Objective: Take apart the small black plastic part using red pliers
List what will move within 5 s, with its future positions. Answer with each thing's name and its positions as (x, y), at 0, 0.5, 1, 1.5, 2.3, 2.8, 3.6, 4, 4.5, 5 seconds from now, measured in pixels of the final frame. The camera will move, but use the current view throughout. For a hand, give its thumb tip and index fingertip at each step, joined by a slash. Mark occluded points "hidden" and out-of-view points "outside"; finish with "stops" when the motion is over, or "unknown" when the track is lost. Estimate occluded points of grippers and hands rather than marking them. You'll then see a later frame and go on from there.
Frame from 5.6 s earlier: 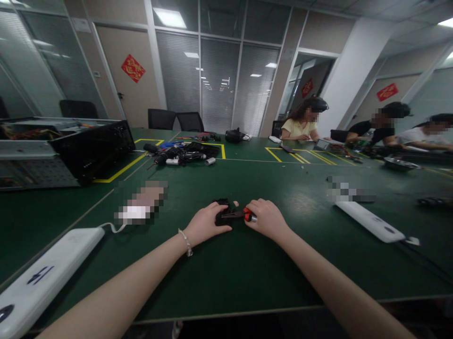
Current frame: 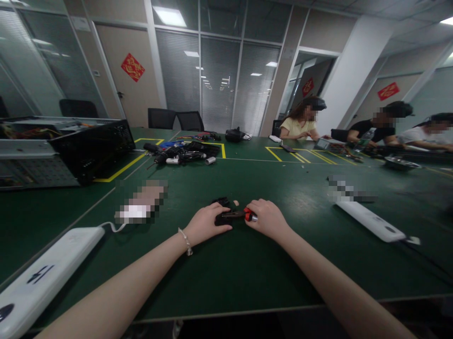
red-handled pliers: (247, 215) (246, 214) (246, 214) (247, 214) (250, 208) (266, 193) (272, 197) (256, 203) (247, 212) (259, 198)
right hand: (248, 218)/(248, 213) (248, 219)/(248, 213) (248, 218)/(248, 212) (248, 219)/(249, 213) (248, 216)/(247, 206) (267, 188)/(255, 189) (271, 190)/(263, 193) (254, 206)/(254, 203) (255, 213)/(248, 208) (254, 202)/(254, 201)

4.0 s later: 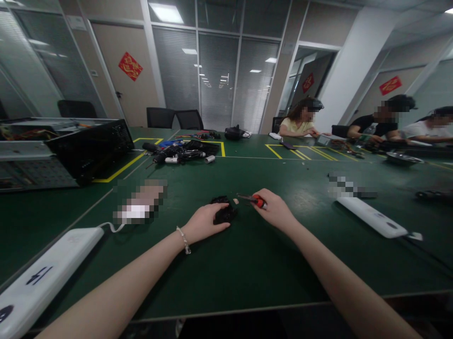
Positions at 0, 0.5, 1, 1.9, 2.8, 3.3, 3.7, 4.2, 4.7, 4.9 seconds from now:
red-handled pliers: (256, 201) (247, 210) (259, 196) (268, 191) (258, 196) (251, 207) stops
right hand: (254, 204)/(254, 200) (255, 211)/(248, 206) (254, 200)/(254, 199) (274, 184)/(257, 185) (256, 202)/(255, 196) (259, 212)/(251, 203) (257, 212)/(250, 203) (252, 216)/(253, 206) (258, 212)/(255, 204) (258, 213)/(253, 204)

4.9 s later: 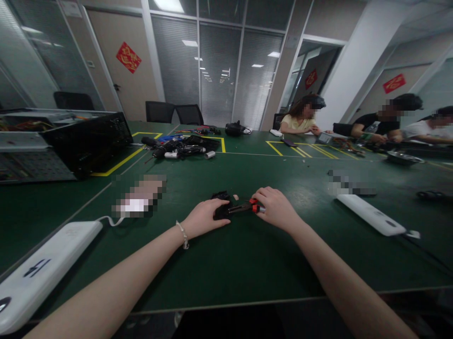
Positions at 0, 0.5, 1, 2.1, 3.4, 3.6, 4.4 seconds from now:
right hand: (258, 209)/(253, 201) (254, 209)/(252, 202) (255, 208)/(252, 202) (249, 210)/(247, 203) (247, 212)/(250, 205) (245, 213)/(249, 205) (242, 213)/(249, 206)

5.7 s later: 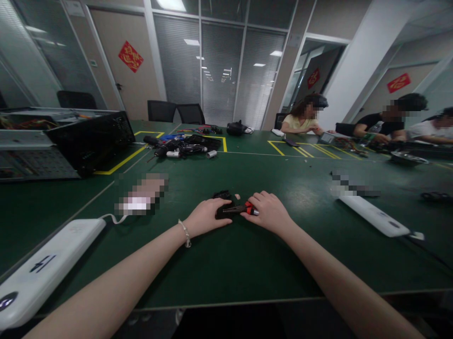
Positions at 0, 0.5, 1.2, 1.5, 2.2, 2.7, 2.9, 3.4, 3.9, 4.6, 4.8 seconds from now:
right hand: (243, 214)/(250, 205) (251, 211)/(250, 204) stops

